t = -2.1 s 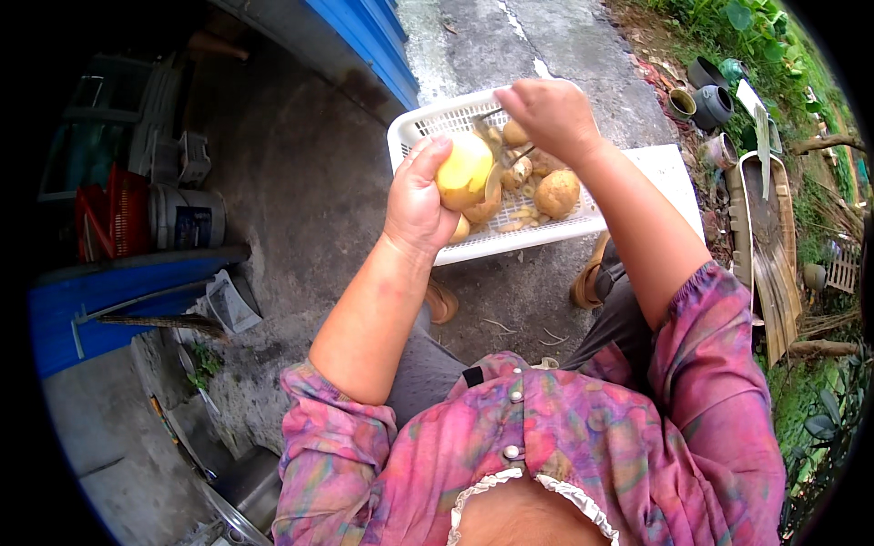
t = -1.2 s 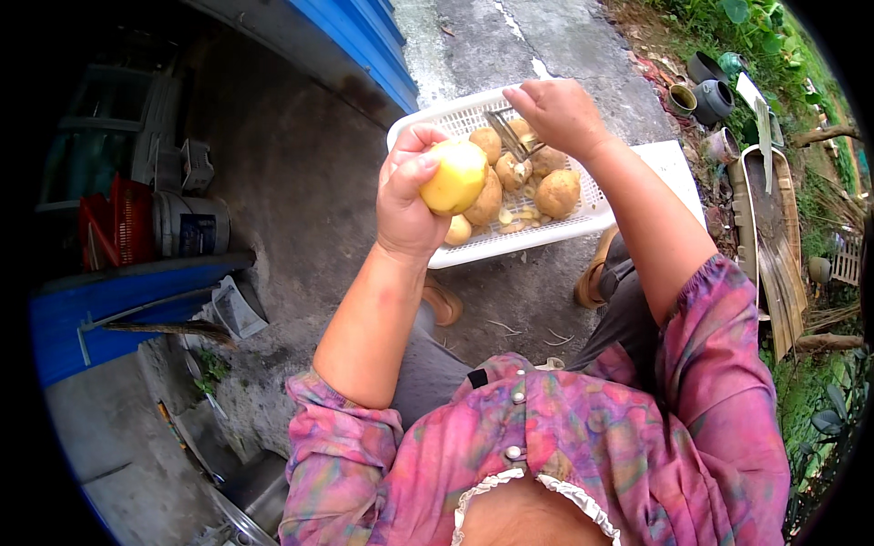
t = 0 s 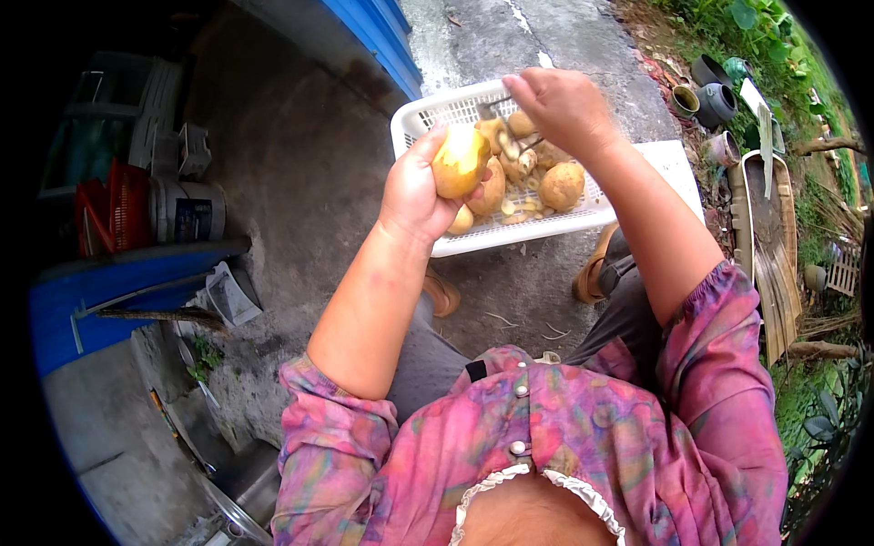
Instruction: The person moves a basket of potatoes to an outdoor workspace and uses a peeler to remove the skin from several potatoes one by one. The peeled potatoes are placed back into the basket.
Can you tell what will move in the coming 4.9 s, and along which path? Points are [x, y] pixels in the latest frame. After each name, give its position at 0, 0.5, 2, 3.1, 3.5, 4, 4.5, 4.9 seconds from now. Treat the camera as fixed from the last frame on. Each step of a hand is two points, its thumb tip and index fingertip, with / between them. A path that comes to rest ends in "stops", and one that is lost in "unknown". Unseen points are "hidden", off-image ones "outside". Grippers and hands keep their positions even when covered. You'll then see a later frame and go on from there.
metal vegetable peeler: [508, 126] [494, 147] [513, 117] [488, 150] [472, 175] [493, 142] [516, 114] [476, 172]
left hand: [436, 122]/[474, 131] [426, 117]/[462, 116] [436, 121]/[464, 124] [436, 124]/[471, 125] [439, 125]/[471, 123] [439, 122]/[471, 113] stops
right hand: [507, 78]/[527, 97] [488, 93]/[514, 110] [513, 70]/[536, 86] [487, 99]/[514, 106] [469, 116]/[493, 120] [489, 93]/[509, 106] [519, 73]/[533, 92] [467, 114]/[494, 118]

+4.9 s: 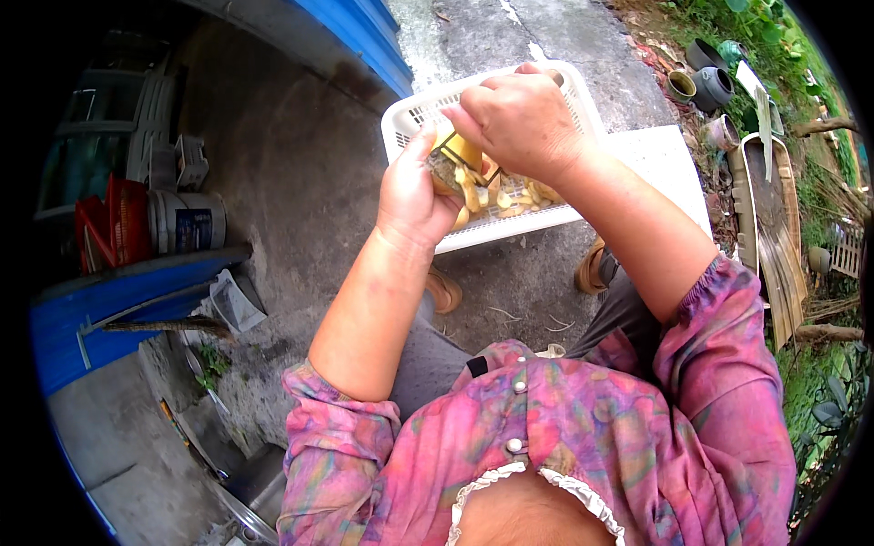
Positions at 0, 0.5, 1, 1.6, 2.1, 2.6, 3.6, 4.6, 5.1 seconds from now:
metal vegetable peeler: [463, 168] [468, 144] [464, 158] [460, 169] [473, 146] [476, 140] [496, 102] [491, 129] [503, 112]
left hand: [426, 125]/[458, 112] [417, 122]/[454, 113] [416, 117]/[457, 110] [422, 116]/[456, 111] [414, 116]/[452, 109] [420, 117]/[463, 115] [439, 130]/[482, 131] [435, 129]/[477, 138] [425, 120]/[469, 122]
right hand: [450, 110]/[479, 113] [457, 83]/[488, 93] [455, 105]/[486, 111] [444, 112]/[477, 113] [461, 89]/[492, 99] [465, 79]/[491, 88] [471, 93]/[471, 118] [487, 82]/[509, 89] [497, 67]/[516, 81]

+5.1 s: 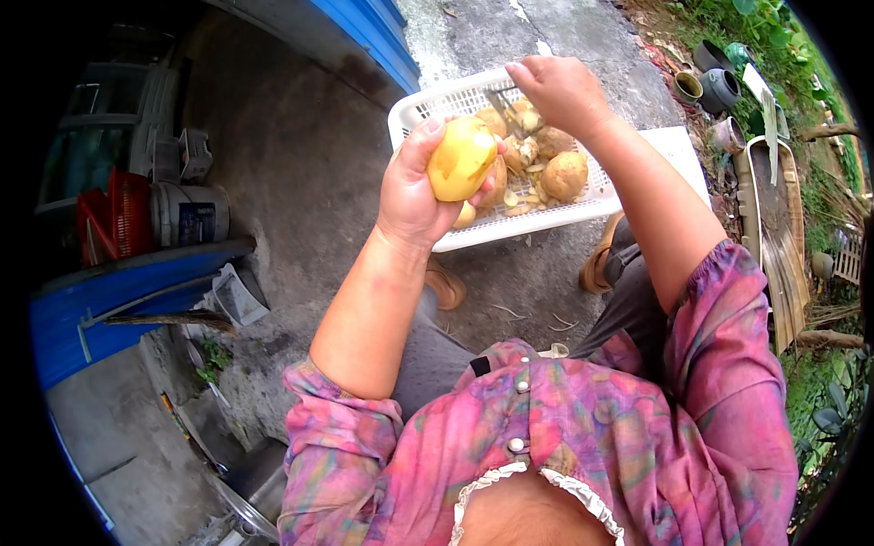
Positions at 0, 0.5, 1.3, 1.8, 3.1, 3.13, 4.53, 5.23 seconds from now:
metal vegetable peeler: [509, 109] [508, 104] [473, 157] [468, 166] [481, 159] [488, 156] [486, 136] [504, 108]
right hand: [504, 64]/[523, 78] [504, 56]/[520, 66] [466, 91]/[497, 99] [458, 100]/[489, 106] [457, 90]/[478, 97] [461, 89]/[480, 97] [477, 68]/[499, 78] [498, 55]/[524, 70]

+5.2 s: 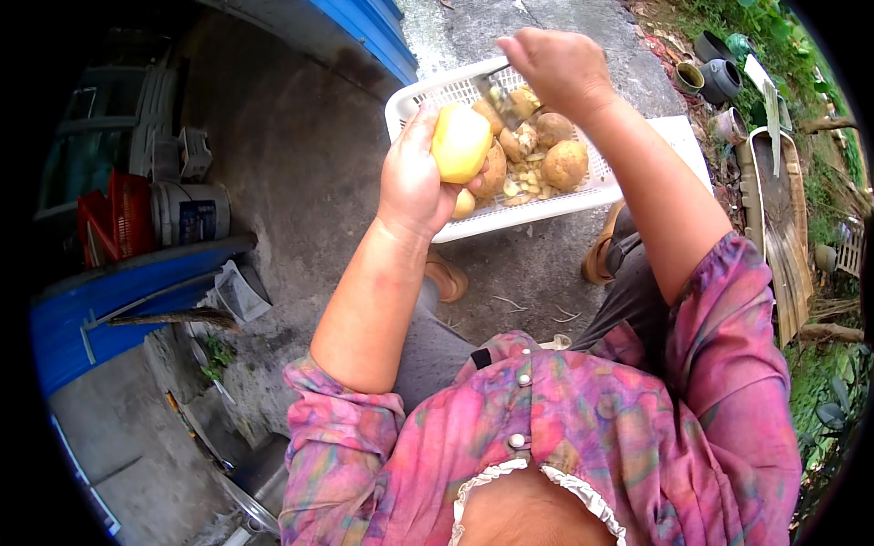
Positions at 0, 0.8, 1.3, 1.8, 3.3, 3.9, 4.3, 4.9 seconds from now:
metal vegetable peeler: [501, 97] [481, 120] [477, 134] [486, 117] [506, 100] [497, 98] [500, 108] [496, 100]
right hand: [493, 44]/[521, 59] [477, 51]/[505, 65] [468, 67]/[497, 75] [475, 59]/[504, 67] [496, 48]/[515, 63] [490, 47]/[512, 62] [490, 54]/[514, 67] [485, 46]/[513, 59]

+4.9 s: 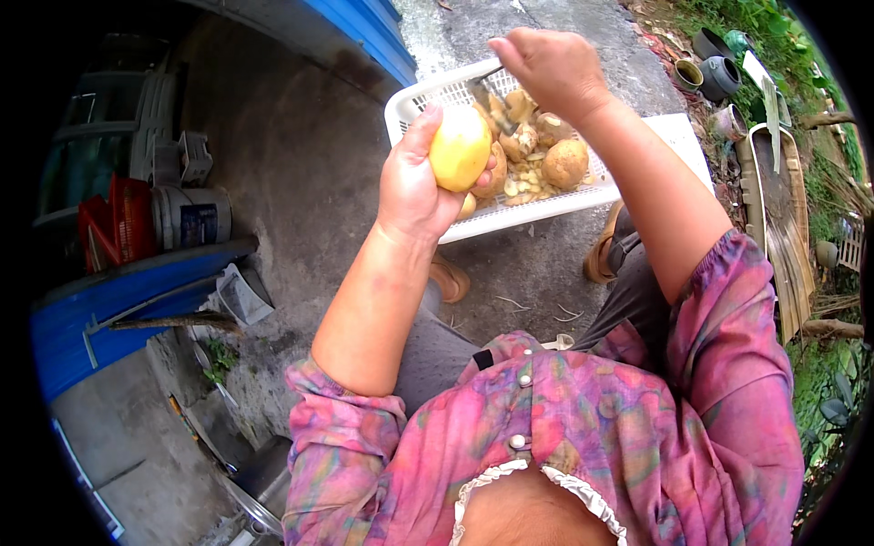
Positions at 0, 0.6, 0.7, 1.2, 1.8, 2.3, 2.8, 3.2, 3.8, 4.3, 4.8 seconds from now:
metal vegetable peeler: [496, 100] [480, 111] [474, 126] [474, 129] [507, 97] [499, 97] [499, 95] [498, 107] [481, 115] [469, 141] [476, 135]
left hand: [428, 106]/[468, 107] [413, 105]/[461, 104] [409, 108]/[462, 102] [421, 102]/[461, 99] [423, 108]/[471, 113] [416, 109]/[464, 109] [400, 107]/[455, 102] [430, 110]/[461, 109] [409, 107]/[444, 109] [399, 102]/[446, 95] [419, 107]/[452, 107]
right hand: [484, 46]/[512, 58] [474, 49]/[492, 62] [467, 55]/[485, 68] [467, 65]/[497, 71] [495, 44]/[520, 57] [492, 42]/[516, 55] [494, 45]/[511, 59] [485, 55]/[509, 66] [473, 55]/[489, 69] [460, 71]/[487, 80] [468, 57]/[493, 67]

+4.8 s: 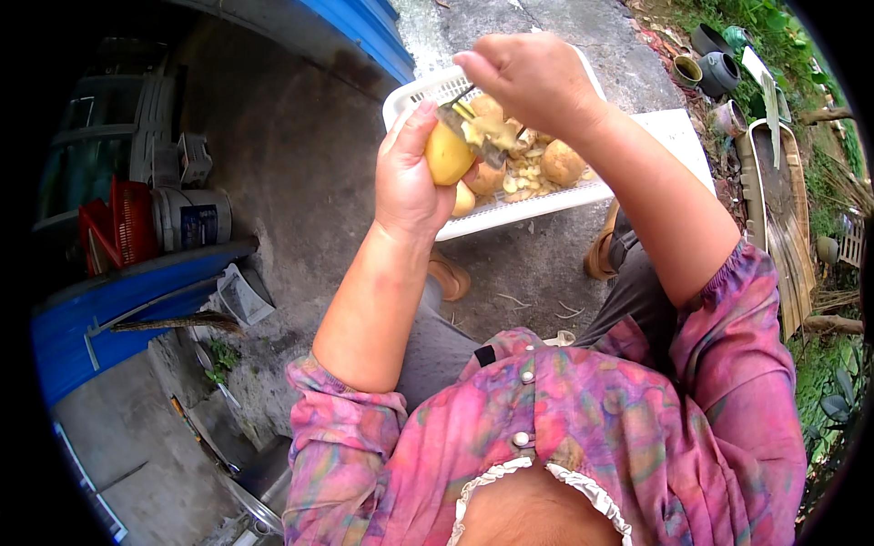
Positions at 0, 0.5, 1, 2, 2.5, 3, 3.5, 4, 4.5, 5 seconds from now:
yellow peeled potato: [451, 146] [451, 139] [449, 143] [463, 148] [455, 145] [433, 135] [445, 144] [535, 175] stops
metal vegetable peeler: [477, 130] [464, 155] [471, 145] [508, 94] [479, 132] [492, 105] [513, 78] [508, 73] [516, 79] [525, 63]
brown unpeeled potato: hidden hidden hidden hidden hidden hidden [454, 125] [454, 125] [453, 124] [472, 93]
left hand: [420, 101]/[453, 102] [411, 96]/[459, 91] [418, 107]/[463, 101] [421, 104]/[475, 106] [414, 104]/[465, 104] [400, 95]/[454, 101] [448, 115]/[445, 117] [480, 154]/[464, 139] [450, 123]/[449, 118] [446, 94]/[468, 77]
right hand: [468, 52]/[494, 61] [450, 81]/[482, 84] [450, 75]/[489, 79] [489, 43]/[514, 54] [464, 57]/[495, 63] [478, 42]/[508, 54] [515, 26]/[536, 40] [514, 20]/[533, 33] [519, 25]/[538, 38] [524, 12]/[540, 27]

